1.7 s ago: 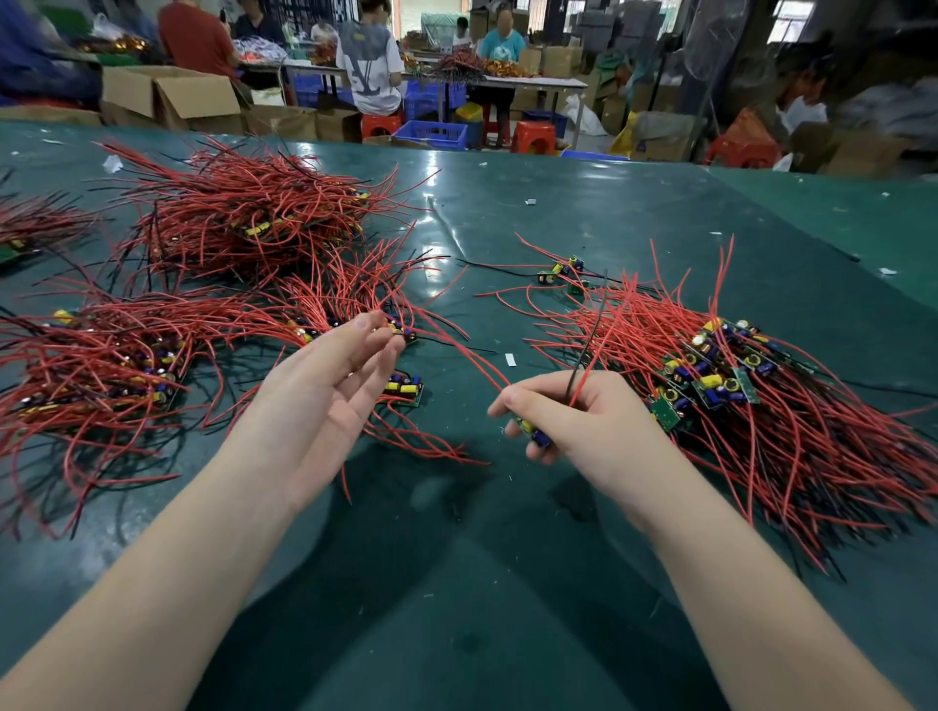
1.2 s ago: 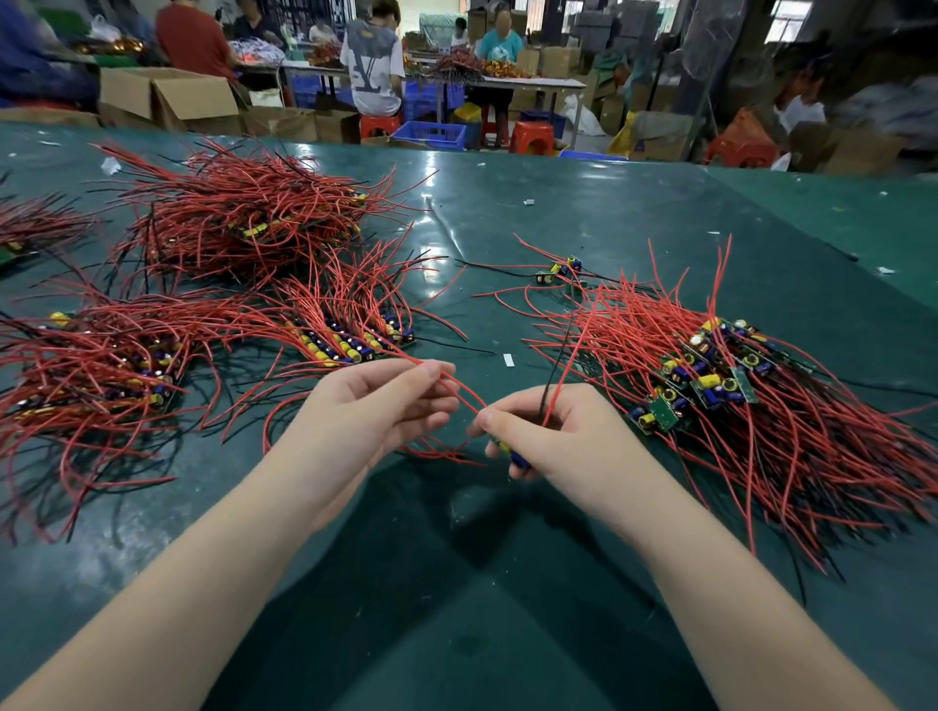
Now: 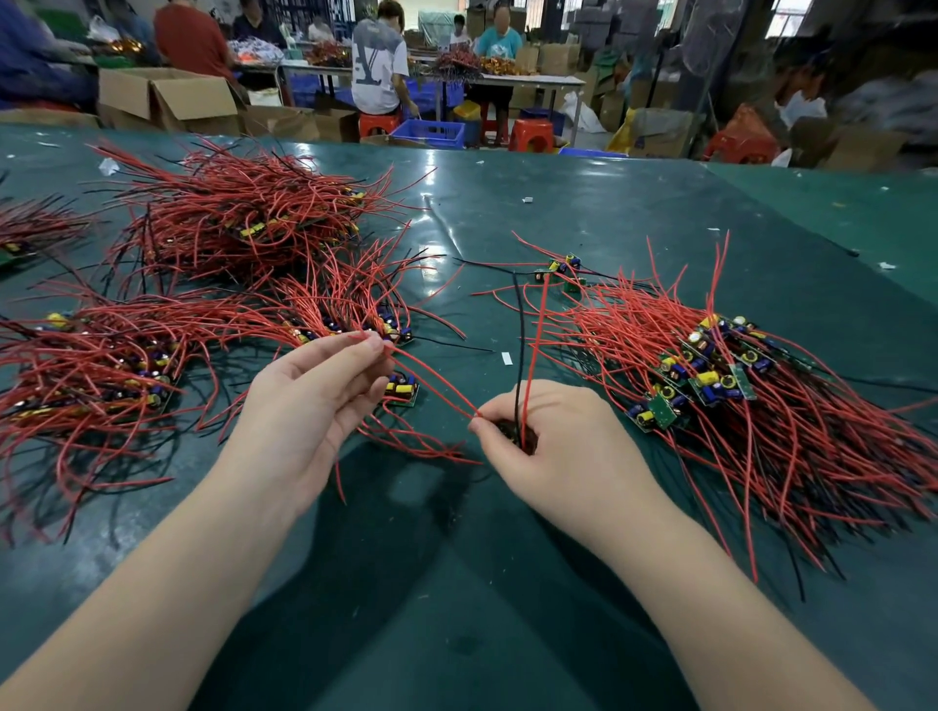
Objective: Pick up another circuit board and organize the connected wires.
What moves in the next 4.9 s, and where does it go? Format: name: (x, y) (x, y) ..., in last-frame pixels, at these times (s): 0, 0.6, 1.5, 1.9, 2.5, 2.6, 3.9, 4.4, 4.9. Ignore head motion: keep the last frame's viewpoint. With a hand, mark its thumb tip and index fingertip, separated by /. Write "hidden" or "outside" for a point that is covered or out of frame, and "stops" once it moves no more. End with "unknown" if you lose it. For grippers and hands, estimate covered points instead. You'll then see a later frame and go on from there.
small circuit board with red and black wires: (520, 435) (508, 441) (523, 432) (528, 417) (482, 395) (477, 396) (459, 366) (459, 377) (459, 387)
left hand: (376, 343)/(378, 337) (357, 334)/(365, 335) (356, 332)/(359, 331) (428, 365)/(453, 364) (444, 382)/(457, 375) (464, 402)/(473, 382) (461, 378)/(460, 346) (464, 392)/(470, 368) (467, 394)/(471, 370)
right hand: (476, 418)/(474, 433) (464, 417)/(466, 439) (475, 417)/(477, 430) (462, 406)/(458, 405) (497, 380)/(489, 379) (489, 384)/(483, 380) (479, 373)/(469, 359) (488, 379)/(474, 373) (500, 386)/(494, 388)

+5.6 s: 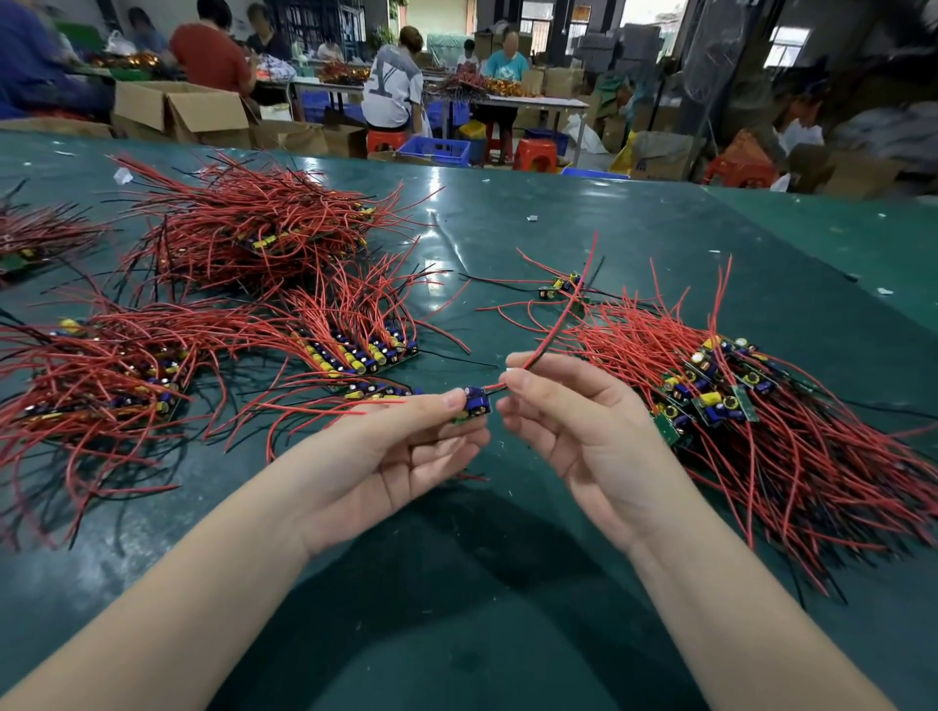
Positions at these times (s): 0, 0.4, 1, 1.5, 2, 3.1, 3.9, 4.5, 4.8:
left hand: (459, 405)/(479, 408) (465, 408)/(485, 408) (465, 399)/(485, 387) (482, 417)/(485, 395) (459, 398)/(476, 385) (460, 402)/(479, 397) (468, 405)/(484, 400) (463, 399)/(478, 386) (462, 400)/(475, 389)
right hand: (520, 386)/(508, 366) (520, 384)/(517, 369) (517, 378)/(521, 370) (509, 405)/(509, 394) (525, 378)/(517, 370) (492, 396)/(503, 383) (513, 396)/(511, 382) (518, 380)/(507, 374) (512, 379)/(505, 385)

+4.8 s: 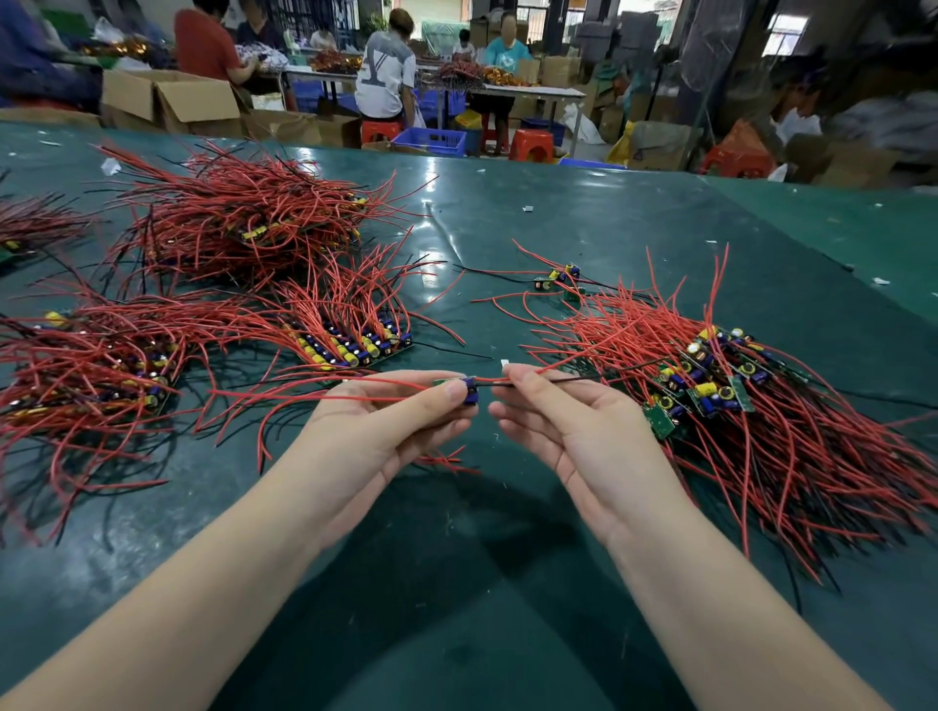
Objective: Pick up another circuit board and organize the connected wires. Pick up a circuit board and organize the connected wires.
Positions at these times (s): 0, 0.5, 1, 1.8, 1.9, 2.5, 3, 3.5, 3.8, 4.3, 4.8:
small circuit board with red and black wires: (465, 390) (447, 378) (451, 378) (472, 387) (475, 378) (712, 323) (707, 339) stops
strip of joined circuit boards with wires: hidden hidden hidden hidden hidden (387, 394) (378, 392) (434, 375) (486, 425) (477, 372) (465, 374)
left hand: (456, 392)/(469, 381) (439, 383)/(454, 375) (439, 381)/(455, 376) (456, 383)/(485, 380) (431, 356)/(478, 364) (339, 334)/(373, 328) (379, 401)/(355, 418) (425, 365)/(425, 412) (462, 393)/(470, 439) (459, 402)/(437, 383) (449, 391)/(444, 368)
right hand: (507, 371)/(500, 378) (541, 359)/(536, 354) (548, 356)/(528, 362) (474, 410)/(451, 408) (485, 396)/(465, 398) (698, 315)/(684, 320) (659, 334)/(651, 324) (494, 380)/(474, 411) (486, 401)/(470, 415) (517, 384)/(500, 376) (512, 391)/(502, 382)

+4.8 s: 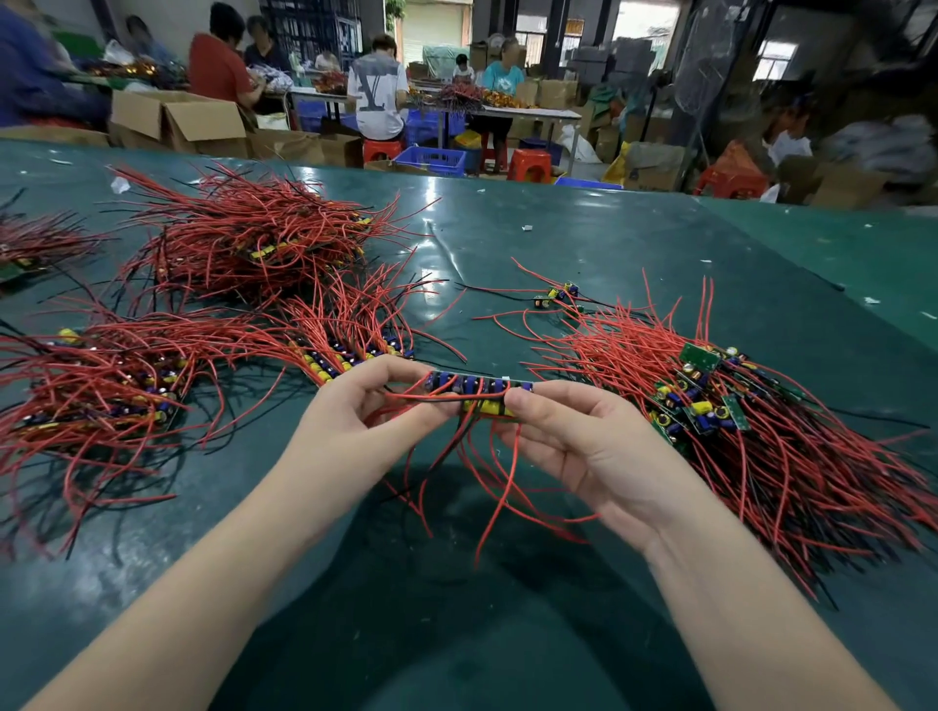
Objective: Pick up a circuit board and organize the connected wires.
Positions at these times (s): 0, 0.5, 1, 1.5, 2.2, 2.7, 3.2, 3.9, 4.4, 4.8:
strip of joined circuit boards with wires: (472, 391) (469, 397) (352, 382) (354, 388) (356, 397) stops
small circuit board with red and black wires: hidden (522, 398) (543, 389) (524, 382) (509, 381) (510, 379) (525, 374) (540, 360) (556, 347) (561, 343)
left hand: (455, 407)/(449, 385) (449, 407)/(472, 399) (352, 390)/(314, 353) (424, 376)/(468, 398) (482, 430)/(529, 451) (478, 412)/(507, 453) (481, 432)/(513, 457) (471, 431)/(501, 459) (473, 432)/(497, 465) (455, 427)/(482, 453)
right hand: (516, 407)/(506, 399) (518, 397)/(496, 395) (530, 384)/(530, 376) (532, 389)/(518, 378) (492, 395)/(498, 379) (511, 393)/(505, 373) (535, 377)/(522, 371) (556, 363)/(539, 353) (577, 350)/(559, 340) (581, 346)/(570, 338)

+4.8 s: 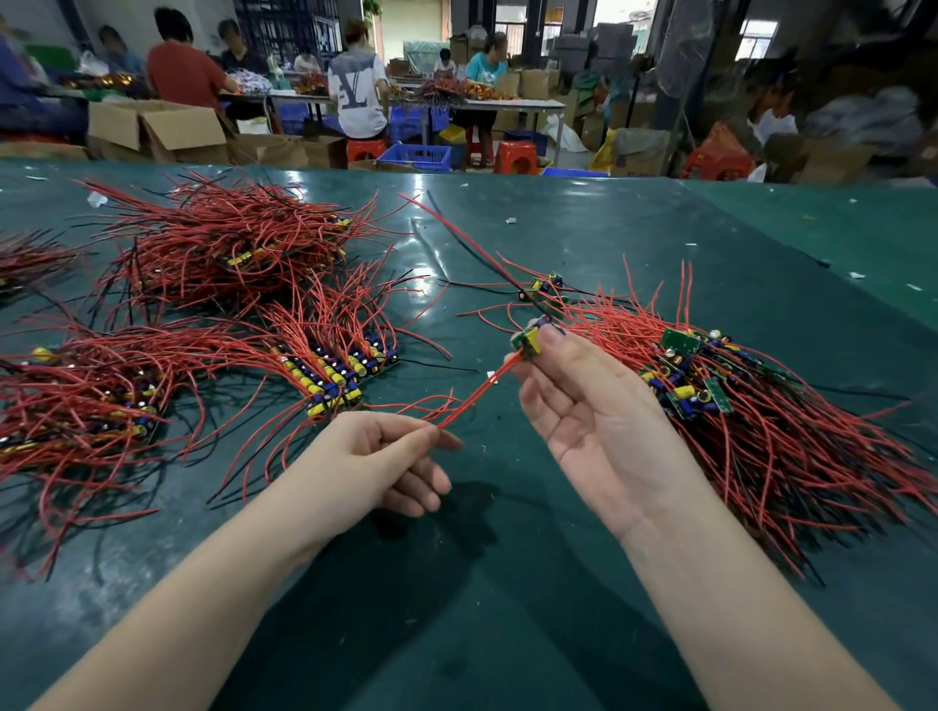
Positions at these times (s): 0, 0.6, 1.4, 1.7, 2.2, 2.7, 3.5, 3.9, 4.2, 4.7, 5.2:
small circuit board with red and black wires: (532, 337) (558, 326) (460, 423) (446, 446) (431, 461) (435, 461) (449, 464) (449, 470) (458, 465) (448, 478) (446, 483)
left hand: (434, 427)/(462, 451) (449, 447)/(473, 449) (449, 419)/(460, 396) (444, 415)/(461, 411) (428, 423)/(449, 394) (418, 400)/(447, 395) (421, 404)/(457, 407) (412, 401)/(446, 408) (412, 400)/(445, 411) (390, 380)/(415, 379) (368, 369)/(387, 361)
right hand: (548, 339)/(538, 332) (568, 323)/(557, 321) (463, 420)/(451, 433) (442, 448)/(428, 442) (419, 470)/(422, 473) (424, 463)/(424, 465) (437, 464)/(436, 467) (439, 468)/(438, 471) (446, 466)/(446, 468) (437, 477)/(437, 484) (435, 482)/(434, 485)

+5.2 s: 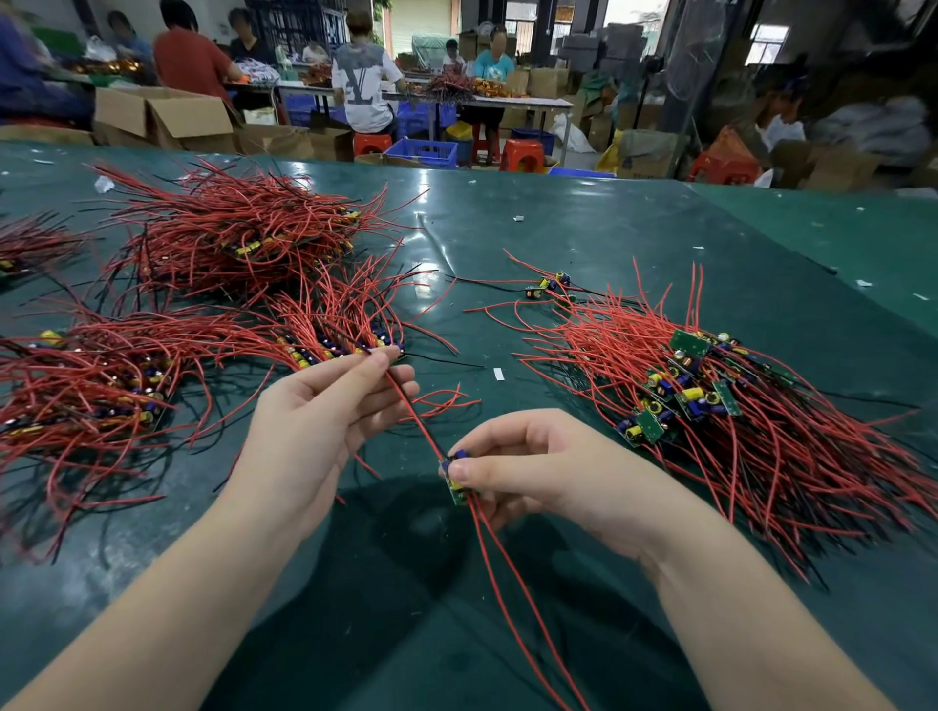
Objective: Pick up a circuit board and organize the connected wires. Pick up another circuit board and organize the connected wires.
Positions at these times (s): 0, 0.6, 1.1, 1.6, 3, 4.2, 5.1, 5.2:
strip of joined circuit boards with wires: hidden hidden hidden hidden (343, 393) (485, 391) (454, 416) (454, 419)
small circuit board with red and black wires: (457, 476) (457, 492) (464, 493) (591, 303) (831, 431) stops
left hand: (379, 361)/(398, 353) (347, 346)/(369, 345) (349, 348)/(366, 357) (326, 328)/(385, 363) (380, 425)/(381, 420) (444, 452)/(478, 388) (456, 423)/(440, 404) (456, 422)/(436, 408)
right hand: (445, 476)/(444, 478) (444, 497)/(442, 493) (450, 500)/(449, 493) (602, 318)/(589, 301) (550, 363)/(538, 365) (496, 394)/(483, 384) (477, 425)/(471, 405) (475, 428)/(471, 405)

